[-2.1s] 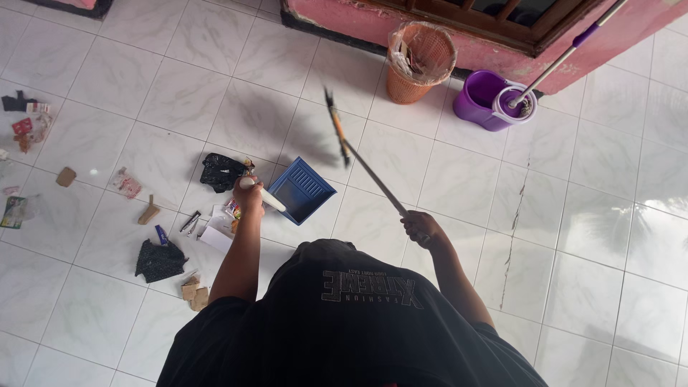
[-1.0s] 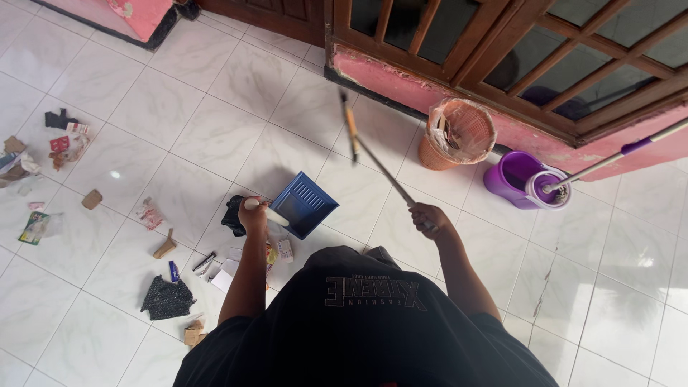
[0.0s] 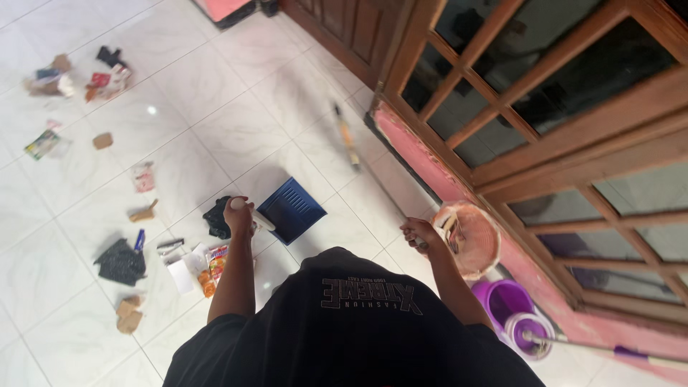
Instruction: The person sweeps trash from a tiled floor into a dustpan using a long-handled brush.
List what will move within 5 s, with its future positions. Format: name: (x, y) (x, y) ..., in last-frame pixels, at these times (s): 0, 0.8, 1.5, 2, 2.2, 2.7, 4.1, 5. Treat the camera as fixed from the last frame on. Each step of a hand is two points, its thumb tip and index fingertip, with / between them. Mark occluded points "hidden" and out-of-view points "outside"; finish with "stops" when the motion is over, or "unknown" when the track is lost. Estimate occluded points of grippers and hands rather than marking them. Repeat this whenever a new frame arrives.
blue dustpan with white handle: (289, 211) (273, 194) (239, 154) (222, 133) (215, 121) (220, 101) (174, 54) (126, 44)
long-handled broom with black bristles: (357, 154) (293, 145) (260, 126) (284, 39) (299, 42) (210, 67) outside outside
left hand: (251, 203)/(246, 198) (241, 192)/(233, 190) (210, 148)/(202, 145) (185, 140)/(175, 136) (182, 128)/(173, 126) (183, 97)/(174, 95) (142, 65)/(131, 62) (96, 51)/(85, 48)
right hand: (401, 226)/(404, 226) (376, 193)/(370, 193) (305, 140)/(307, 141) (324, 87)/(329, 85) (311, 76)/(313, 74) (286, 51)/(282, 59) (276, 11)/(278, 9) outside

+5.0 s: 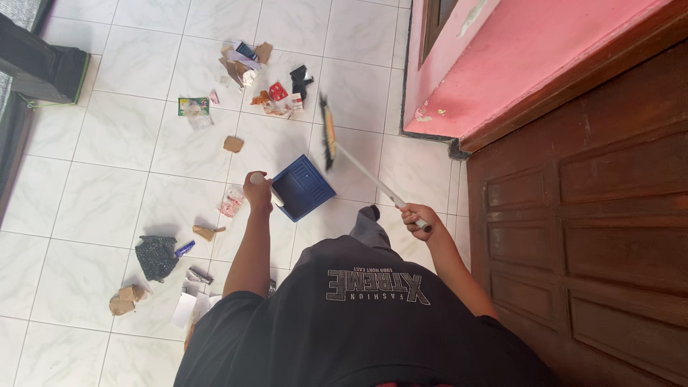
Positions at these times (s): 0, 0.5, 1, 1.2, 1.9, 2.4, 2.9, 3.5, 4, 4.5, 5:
blue dustpan with white handle: (301, 188) (311, 154) (324, 129) (334, 119) (348, 75) (343, 39) (336, 12) outside outside outside outside
long-handled broom with black bristles: (340, 147) (364, 121) (380, 65) (405, 65) (400, 9) (358, 13) outside outside outside outside outside
left hand: (272, 179)/(265, 172) (282, 150)/(275, 143) (291, 128)/(284, 121) (301, 118)/(294, 110) (320, 70)/(314, 62) (323, 22)/(318, 14) (312, 3)/outside outside outside outside outside
right hand: (404, 207)/(402, 207) (375, 170)/(380, 169) (422, 133)/(423, 132) (413, 122)/(417, 122) (428, 93)/(429, 92) (390, 53)/(393, 55) (398, 32)/(402, 33) outside outside outside outside

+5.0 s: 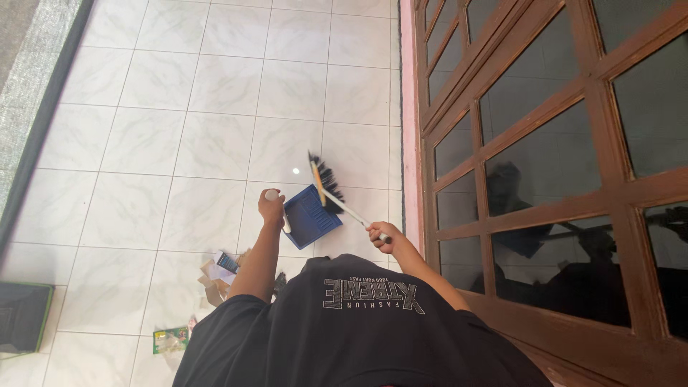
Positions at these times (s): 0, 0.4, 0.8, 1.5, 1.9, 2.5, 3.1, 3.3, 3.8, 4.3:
blue dustpan with white handle: (310, 217) (298, 196) (294, 172) (310, 129) (316, 116) (315, 72) (305, 58) (300, 46) (303, 27) (312, 5)
long-handled broom with black bristles: (330, 195) (347, 137) (355, 141) (378, 67) (344, 99) (381, 16) (308, 28) outside outside outside
left hand: (284, 197)/(278, 191) (265, 183)/(259, 177) (267, 162)/(260, 157) (275, 122)/(269, 117) (287, 107)/(281, 102) (285, 62)/(279, 56) (278, 38)/(273, 33) (274, 33)/(269, 28) (279, 15)/(273, 10) outside
right hand: (366, 226)/(370, 226) (390, 200)/(396, 201) (364, 184)/(365, 184) (397, 124)/(400, 123) (375, 127)/(378, 126) (398, 68)/(402, 66) (373, 51)/(368, 54) (384, 37)/(379, 39) (364, 29)/(367, 28) outside

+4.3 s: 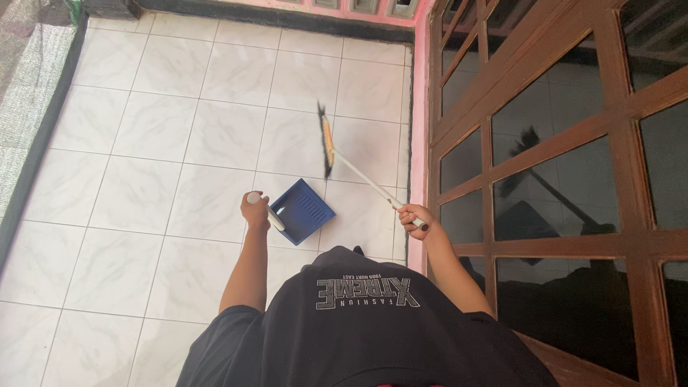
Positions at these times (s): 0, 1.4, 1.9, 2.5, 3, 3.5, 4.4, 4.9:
blue dustpan with white handle: (300, 212) (317, 126) (307, 104) (308, 76) (313, 58) (283, 56) (219, 75) (210, 80)
long-handled broom with black bristles: (338, 156) (383, 84) (315, 64) (368, 46) (334, 9) (343, 11) outside (197, 51)
left hand: (268, 197)/(261, 192) (293, 109)/(287, 104) (286, 87)/(281, 83) (286, 71)/(281, 66) (285, 59)/(279, 56) (261, 60)/(255, 58) (198, 92)/(190, 92) (189, 97)/(181, 96)
right hand: (399, 208)/(396, 207) (383, 112)/(388, 111) (371, 90)/(370, 92) (369, 76)/(371, 75) (389, 41)/(394, 41) (356, 42)/(360, 39) (290, 24)/(292, 20) (258, 29)/(260, 26)

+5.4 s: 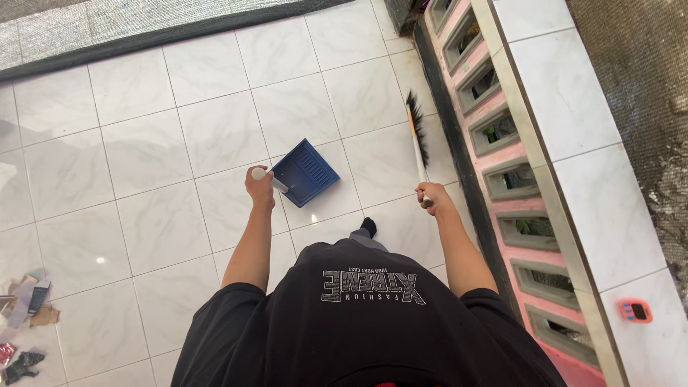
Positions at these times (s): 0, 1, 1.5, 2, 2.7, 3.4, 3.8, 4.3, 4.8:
blue dustpan with white handle: (304, 173) (319, 128) (307, 108) (286, 88) (269, 78) (255, 52) (252, 50) (233, 52) (196, 82)
long-handled broom with black bristles: (416, 141) (418, 77) (341, 88) (364, 23) (296, 57) outside (283, 8) outside (225, 12)
left hand: (273, 173)/(265, 169) (283, 129)/(276, 125) (278, 104)/(271, 99) (250, 94)/(242, 90) (237, 81)/(229, 77) (222, 68)/(212, 67) (232, 60)/(223, 58) (207, 76)/(199, 76) (175, 99)/(166, 99)
right hand: (416, 187)/(419, 187) (437, 136)/(442, 134) (376, 126)/(378, 125) (408, 81)/(413, 81) (339, 92)/(342, 92) outside (327, 41)/(328, 42) outside (252, 28)/(255, 29)

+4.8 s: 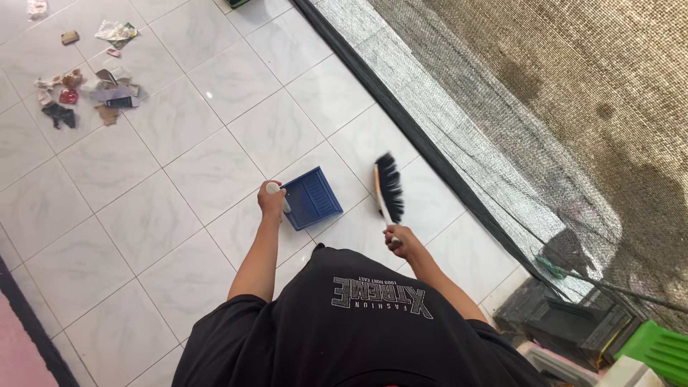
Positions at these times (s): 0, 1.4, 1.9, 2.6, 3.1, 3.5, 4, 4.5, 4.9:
blue dustpan with white handle: (310, 199) (293, 164) (290, 163) (291, 229) (363, 295) (419, 305) (402, 301) (395, 277) (391, 276)
long-handled broom with black bristles: (387, 197) (304, 129) (335, 65) (240, 165) (300, 277) (363, 322) (291, 222) (369, 278) (331, 262)
left hand: (285, 190)/(280, 184) (264, 164)/(256, 162) (262, 185)/(253, 186) (305, 287)/(300, 295) (394, 336)/(394, 346) (449, 342)/(453, 353) (439, 336)/(443, 345) (401, 311)/(402, 320) (409, 310)/(411, 319)
right hand: (384, 226)/(385, 229) (358, 129)/(357, 131) (368, 103)/(369, 103) (315, 151)/(316, 147) (375, 213)/(371, 208) (374, 250)/(375, 249) (353, 200)/(353, 198) (369, 210)/(368, 205) (336, 187)/(337, 186)

